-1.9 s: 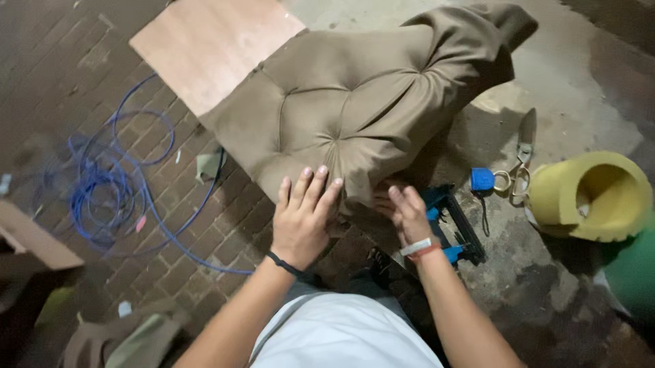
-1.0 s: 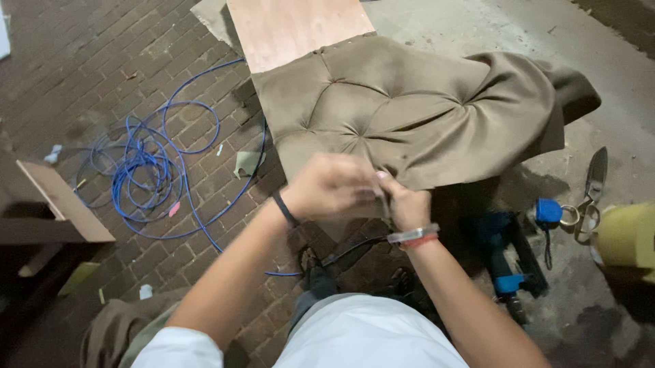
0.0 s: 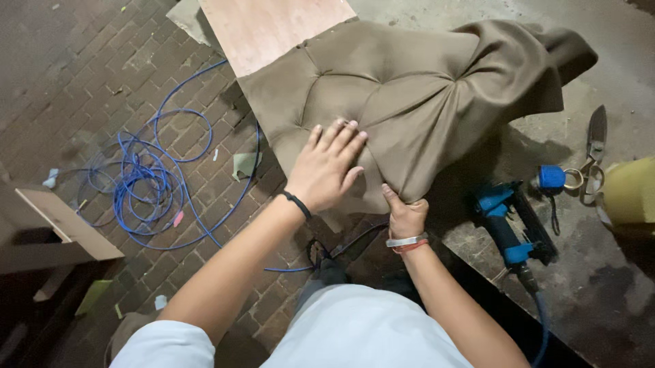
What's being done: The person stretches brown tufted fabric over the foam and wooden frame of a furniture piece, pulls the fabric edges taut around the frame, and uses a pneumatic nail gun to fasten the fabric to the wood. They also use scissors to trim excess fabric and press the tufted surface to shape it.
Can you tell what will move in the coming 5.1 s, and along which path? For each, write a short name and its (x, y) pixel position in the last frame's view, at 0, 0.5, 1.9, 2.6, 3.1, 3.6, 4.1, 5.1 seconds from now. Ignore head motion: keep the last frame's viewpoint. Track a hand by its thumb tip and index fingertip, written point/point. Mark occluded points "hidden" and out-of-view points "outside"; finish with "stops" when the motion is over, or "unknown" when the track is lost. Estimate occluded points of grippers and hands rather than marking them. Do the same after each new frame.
brown tufted fabric: (399, 102) (404, 108) (414, 106) (403, 96) (410, 104) (404, 106) (402, 108) (387, 108)
blue pneumatic nail gun: (510, 225) (510, 225) (510, 225) (510, 225) (501, 216) (425, 211) (392, 213) (412, 208)
left hand: (355, 167)/(363, 135) (377, 164)/(386, 152) (348, 167)/(354, 143) (373, 183)/(368, 116) (370, 183)/(367, 116) (367, 184)/(364, 118) (364, 186)/(364, 119) (331, 225)/(329, 226)
right hand: (385, 187)/(389, 181) (417, 178)/(401, 167) (390, 197)/(392, 217) (369, 184)/(363, 173) (473, 229)/(506, 207) (415, 236)/(416, 226) (383, 224)/(391, 218) (391, 225)/(399, 223)

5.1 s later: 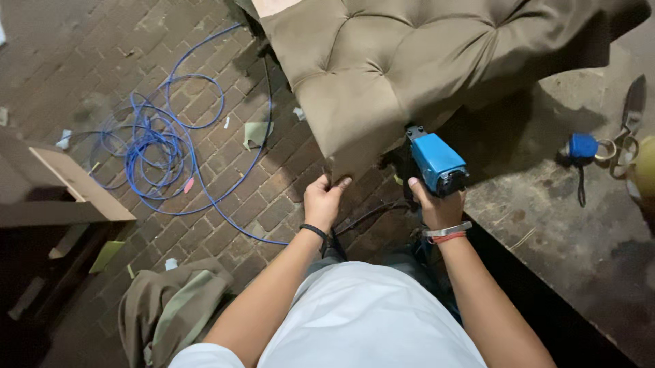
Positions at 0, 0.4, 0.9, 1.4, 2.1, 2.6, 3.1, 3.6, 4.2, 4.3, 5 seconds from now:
brown tufted fabric: (420, 56) (416, 63) (417, 58) (416, 58) (425, 58) (412, 82) (413, 84) (413, 83) (412, 76) stops
blue pneumatic nail gun: (437, 164) (434, 167) (429, 165) (373, 194) (365, 203) (293, 229) (284, 218) (285, 215) (280, 218) (274, 217) (346, 240)
left hand: (348, 181)/(345, 182) (355, 189)/(347, 183) (328, 178)/(328, 178) (318, 169)/(324, 164) (324, 158)/(319, 129) (337, 154)/(333, 149) (346, 155)/(344, 139) (348, 155)/(346, 141) (329, 147)/(330, 142) (332, 149)/(334, 143) (303, 130)/(302, 118)
right hand: (412, 181)/(420, 181) (414, 182)/(428, 177) (410, 181)/(417, 185) (368, 202)/(380, 201) (370, 213)/(380, 199) (340, 261)/(339, 200) (327, 247)/(340, 203) (325, 241)/(339, 198) (323, 250)/(338, 201) (320, 246)/(335, 199) (366, 256)/(384, 227)

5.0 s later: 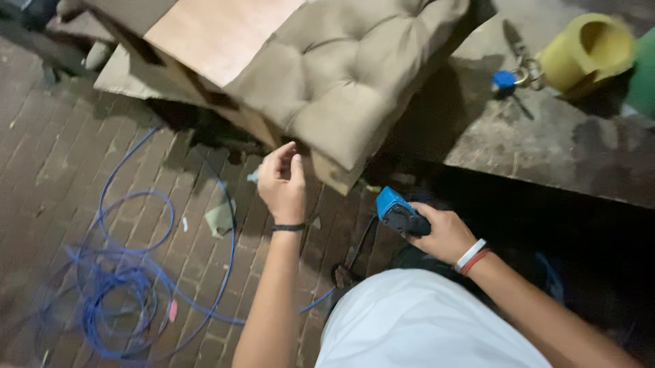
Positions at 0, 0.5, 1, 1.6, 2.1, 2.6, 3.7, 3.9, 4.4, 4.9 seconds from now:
brown tufted fabric: (358, 72) (358, 72) (338, 70) (355, 85) (346, 100) (324, 100) (282, 105) (272, 115) (275, 96) (262, 87)
wooden furniture frame: (220, 41) (220, 41) (206, 14) (207, 0) outside outside outside stops
blue pneumatic nail gun: (401, 213) (460, 136) (466, 90) stops
left hand: (297, 158)/(291, 147) (396, 143)/(376, 93) (337, 135)/(330, 108) (356, 46)/(356, 36) (391, 39)/(393, 19) (391, 39)/(390, 14) (385, 161)/(357, 148) (349, 179)/(352, 154) (347, 169)/(349, 152) (360, 146)/(338, 131)
right hand: (408, 237)/(406, 203) (452, 170)/(454, 140) (417, 108)/(416, 100) (439, 88)/(439, 78) (480, 68)/(474, 59) (434, 9)/(431, 6) (375, 161)/(357, 122) (365, 163)/(347, 132) (377, 155)/(354, 123) (350, 108)/(336, 103)

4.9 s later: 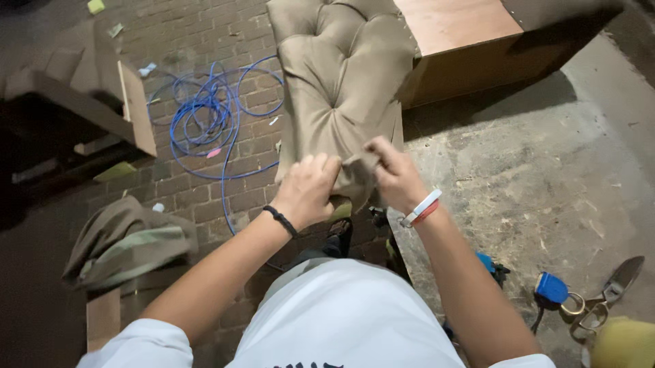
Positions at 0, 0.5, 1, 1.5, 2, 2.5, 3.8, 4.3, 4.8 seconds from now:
brown tufted fabric: (338, 92) (343, 89) (361, 118) (344, 92) (337, 82) (334, 94) (336, 90) (335, 90) (337, 96)
blue pneumatic nail gun: (489, 268) (489, 268) (489, 268) (489, 268) (489, 268) (489, 268) (394, 202) (333, 180) (380, 188)
left hand: (337, 196)/(333, 169) (337, 211)/(336, 208) (354, 130)/(354, 117) (321, 143)/(325, 112) (310, 136)/(300, 97) (308, 163)/(297, 101) (297, 155)/(305, 110) (287, 144)/(302, 111) (290, 143)/(308, 107)
right hand: (367, 168)/(365, 154) (366, 214)/(353, 201) (336, 215)/(349, 212) (306, 194)/(308, 191) (322, 186)/(318, 174) (304, 189)/(300, 177) (372, 224)/(376, 218) (317, 197)/(319, 199) (367, 206)/(374, 201)

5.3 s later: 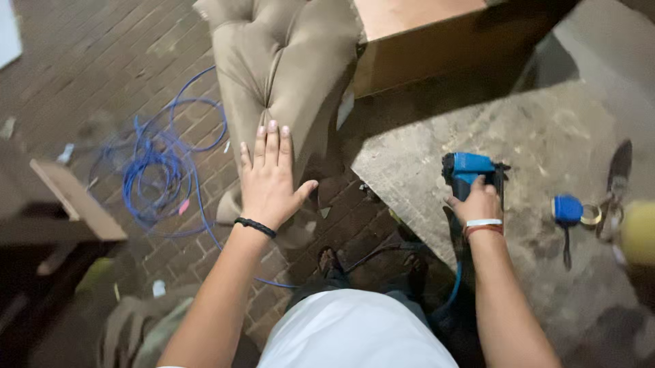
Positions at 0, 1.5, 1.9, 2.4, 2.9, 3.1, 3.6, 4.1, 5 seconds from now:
blue pneumatic nail gun: (474, 179) (473, 195) stops
smartphone: hidden (448, 249) (425, 154) (396, 148) (392, 149) (392, 152) (396, 169) (399, 200) (425, 328)
left hand: (313, 182)/(280, 125) (313, 188)/(292, 133) (306, 179)/(290, 129) (302, 173)/(285, 126) (303, 170)/(287, 125) (303, 171)/(287, 125) (303, 171)/(287, 126) (306, 176)/(291, 129) (312, 183)/(295, 132)
right hand: (450, 192)/(479, 173) (493, 268)/(493, 272) (404, 206)/(417, 151) (410, 151)/(381, 149) (407, 153)/(384, 139) (406, 155)/(383, 142) (438, 158)/(380, 144) (438, 188)/(382, 171) (426, 339)/(425, 332)

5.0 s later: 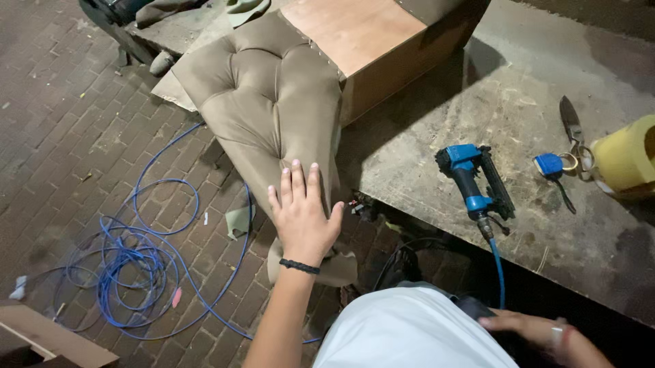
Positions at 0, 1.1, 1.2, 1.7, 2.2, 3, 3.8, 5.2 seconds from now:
brown tufted fabric: (271, 118) (279, 122) (270, 126) (266, 132) (264, 133) (266, 134) (257, 126) (265, 129)
blue pneumatic nail gun: (474, 181) (474, 181) (474, 181) (474, 181) (474, 181) (474, 181) (382, 146) (348, 164)
left hand: (339, 205)/(311, 164) (319, 135)/(293, 103) (317, 137)/(292, 105) (313, 144)/(294, 107) (312, 150)/(314, 125) (308, 153)/(298, 150) (308, 151)/(298, 146) (297, 159)/(299, 129)
right hand: (480, 318)/(472, 315) (324, 149)/(321, 139) (316, 152)/(312, 152) (312, 154)/(313, 160) (317, 148)/(311, 154) (369, 163)/(372, 160) (367, 161)/(358, 162) (332, 180)/(327, 182)

